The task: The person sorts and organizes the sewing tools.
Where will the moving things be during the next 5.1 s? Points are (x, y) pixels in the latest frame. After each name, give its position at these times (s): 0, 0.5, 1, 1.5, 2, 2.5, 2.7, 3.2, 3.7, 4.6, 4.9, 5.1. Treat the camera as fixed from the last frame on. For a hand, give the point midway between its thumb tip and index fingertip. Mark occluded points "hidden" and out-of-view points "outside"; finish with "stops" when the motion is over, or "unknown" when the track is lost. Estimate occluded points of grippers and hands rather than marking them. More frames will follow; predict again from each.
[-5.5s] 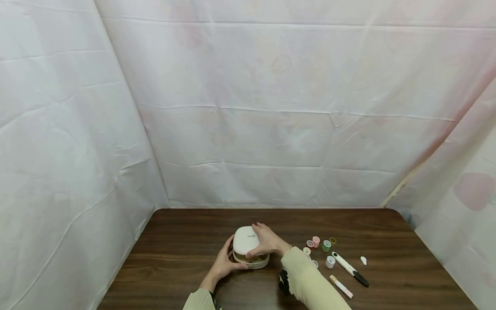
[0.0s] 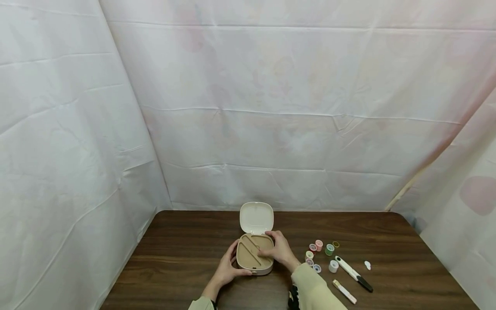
tan divided insert tray: (255, 253) (255, 253) (257, 251) (259, 251) (266, 255) (274, 267) (277, 275) (281, 294) (281, 299) stops
right hand: (260, 245) (261, 245) (262, 242) (265, 240) (273, 245) (283, 258) (286, 266) (290, 285) (290, 293) (290, 294) (295, 290) (299, 288)

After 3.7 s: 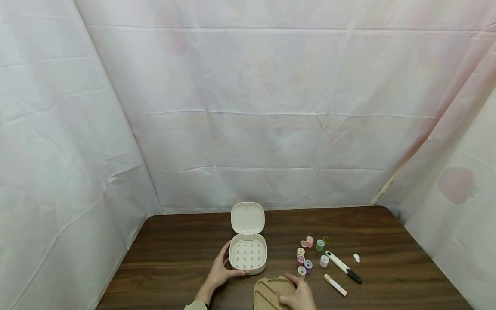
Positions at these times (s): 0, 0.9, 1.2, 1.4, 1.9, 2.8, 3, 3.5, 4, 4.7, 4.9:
right hand: (283, 290) (283, 291) (288, 287) (292, 285) (306, 277) (328, 263) (328, 262) (325, 263) stops

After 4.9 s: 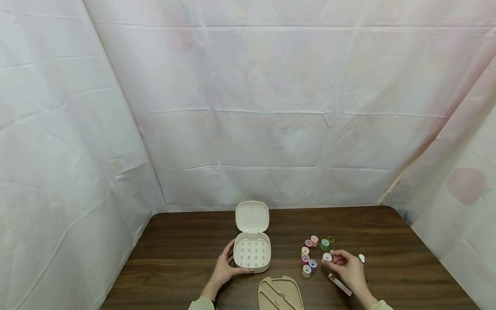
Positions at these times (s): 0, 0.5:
right hand: (328, 262) (316, 261)

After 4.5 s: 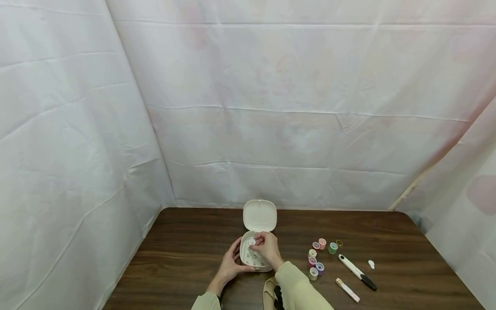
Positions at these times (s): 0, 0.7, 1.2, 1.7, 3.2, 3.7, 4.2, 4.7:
right hand: (251, 247) (249, 248) (247, 248) (248, 249) (265, 257) (280, 264) (298, 269) (315, 270)

